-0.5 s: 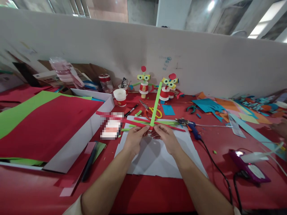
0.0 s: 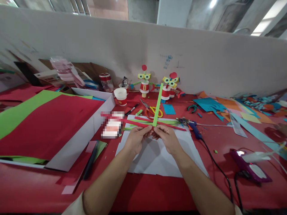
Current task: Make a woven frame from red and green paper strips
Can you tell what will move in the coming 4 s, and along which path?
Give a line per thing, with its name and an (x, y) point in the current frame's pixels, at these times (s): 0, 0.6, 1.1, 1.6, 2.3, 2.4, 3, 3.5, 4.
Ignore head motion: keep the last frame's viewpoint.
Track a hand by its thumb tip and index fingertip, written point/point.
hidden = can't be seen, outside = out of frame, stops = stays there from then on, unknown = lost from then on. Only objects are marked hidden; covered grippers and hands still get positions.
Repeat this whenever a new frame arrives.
right hand: (153, 127)/(153, 133) (154, 127)/(153, 131) (155, 129)/(156, 134) (154, 128)/(155, 133) (154, 127)/(154, 128) (154, 127)/(155, 127) (156, 126)/(155, 128) (155, 127)/(154, 128) (155, 128)/(158, 129)

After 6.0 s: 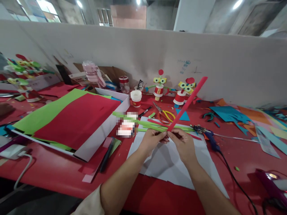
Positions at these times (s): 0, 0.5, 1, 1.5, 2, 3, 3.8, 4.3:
left hand: (170, 132)/(170, 135) (170, 133)/(168, 135) (169, 132)/(167, 132) (168, 132)/(166, 132) (168, 132)/(165, 132) (170, 135)/(169, 133) (167, 133)/(165, 134) (168, 132)/(166, 132)

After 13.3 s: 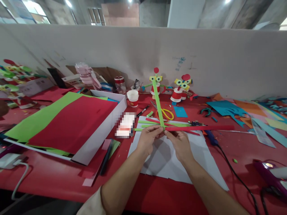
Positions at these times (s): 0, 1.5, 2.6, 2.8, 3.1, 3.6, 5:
right hand: (165, 130)/(165, 130) (166, 133)/(166, 131) (163, 135)/(166, 134) (165, 133)/(166, 136) (166, 132)/(166, 136) (164, 133)/(164, 132) (165, 132)/(164, 131)

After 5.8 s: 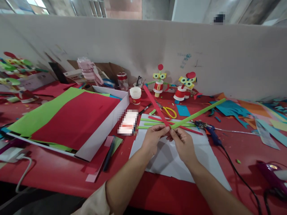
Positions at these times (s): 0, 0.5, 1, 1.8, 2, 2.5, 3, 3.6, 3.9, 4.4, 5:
right hand: (171, 129)/(169, 135) (168, 132)/(167, 137) (171, 130)/(169, 136) (167, 131)/(166, 137) (169, 129)/(168, 134) (171, 130)/(170, 126) (173, 130)/(170, 128) (173, 127)/(172, 128) (172, 127)/(172, 128) (174, 127)/(176, 128) (173, 128)/(171, 133)

